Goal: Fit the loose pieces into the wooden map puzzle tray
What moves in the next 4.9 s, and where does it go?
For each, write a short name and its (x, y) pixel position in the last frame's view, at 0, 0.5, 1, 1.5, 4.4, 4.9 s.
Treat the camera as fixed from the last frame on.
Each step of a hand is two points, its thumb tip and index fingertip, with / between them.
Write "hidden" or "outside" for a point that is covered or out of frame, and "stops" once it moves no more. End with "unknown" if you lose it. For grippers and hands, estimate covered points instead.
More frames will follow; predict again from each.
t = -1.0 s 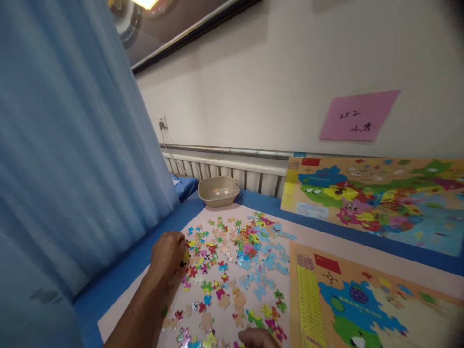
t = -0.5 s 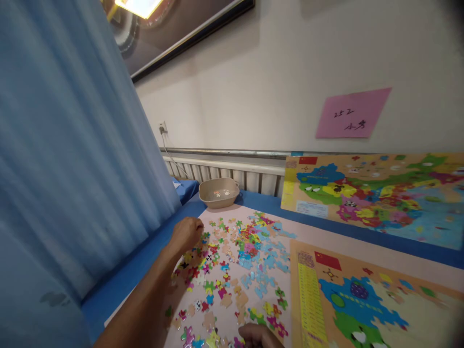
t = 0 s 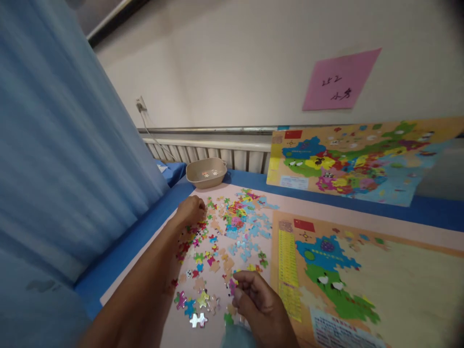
left hand: (207, 212)/(204, 208) (207, 210)/(204, 206) (189, 207)/(185, 204) (194, 204)/(190, 203) (204, 238)/(204, 240) (207, 242)/(205, 244)

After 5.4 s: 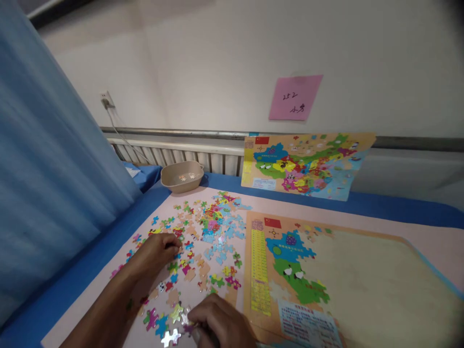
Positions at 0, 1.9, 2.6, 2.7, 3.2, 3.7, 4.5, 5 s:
purple puzzle piece: (188, 328) (199, 310) (223, 271) (226, 268) (212, 288) (206, 301) (202, 305) (204, 307)
peach puzzle piece: (187, 313) (187, 313) (187, 313) (187, 313) (190, 311) (187, 309) (196, 317) (198, 318)
right hand: (194, 330)/(185, 325) (201, 308)/(199, 308) (224, 269)/(226, 259) (226, 267)/(228, 258) (212, 283)/(211, 277) (207, 298)/(202, 296) (205, 299)/(205, 292) (202, 300)/(203, 296)

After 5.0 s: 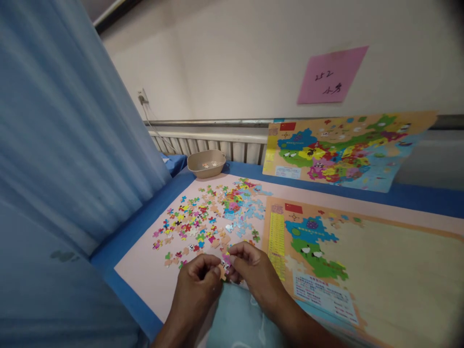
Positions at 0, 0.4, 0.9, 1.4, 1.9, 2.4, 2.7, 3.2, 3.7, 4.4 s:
purple puzzle piece: (228, 261) (228, 260) (226, 260) (226, 261) (233, 251) (234, 250) (230, 252) (231, 252) (234, 250) (239, 246)
peach puzzle piece: (222, 272) (221, 270) (219, 268) (220, 267) (215, 264) stops
left hand: (220, 267)/(221, 267) (220, 265)/(217, 265) (219, 262)/(214, 260) (220, 261)/(215, 259) (210, 261)/(213, 259) (197, 260)/(203, 264) (175, 250)/(180, 254) (182, 249)/(187, 255) (164, 250)/(170, 253) (169, 234)/(174, 244)
right hand: (227, 255)/(227, 254) (227, 253)/(228, 254) (226, 254)/(226, 255) (226, 255)/(225, 255) (233, 247)/(232, 245) (232, 247)/(232, 244) (231, 250)/(230, 246) (229, 248)/(230, 246) (231, 248)/(233, 243) (237, 243)/(239, 242)

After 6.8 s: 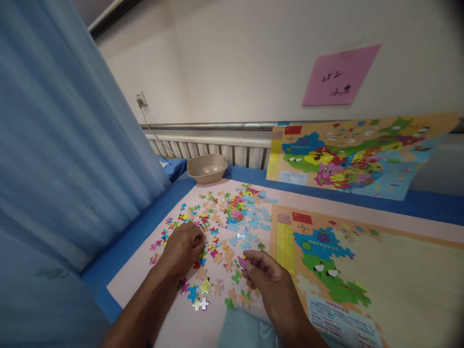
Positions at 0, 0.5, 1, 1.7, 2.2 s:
purple puzzle piece: (243, 264) (245, 263) (258, 250) (264, 243) (255, 249)
left hand: (197, 240)/(202, 243) (192, 235)/(196, 240) (172, 228)/(177, 230) (177, 236)/(182, 238) (177, 281)/(181, 282)
right hand: (244, 261)/(241, 255) (242, 259)/(243, 257) (254, 245)/(261, 249) (263, 237)/(270, 242) (252, 246)/(257, 246)

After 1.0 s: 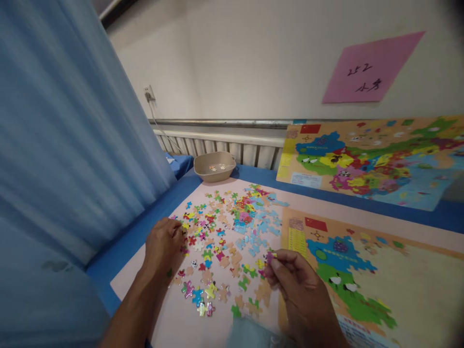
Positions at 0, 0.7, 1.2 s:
purple puzzle piece: (270, 258) (277, 251) (267, 257)
left hand: (177, 227)/(182, 229) (182, 236)/(187, 238) (181, 284)/(185, 285)
right hand: (267, 253)/(273, 257) (277, 245)/(283, 249) (265, 254)/(269, 252)

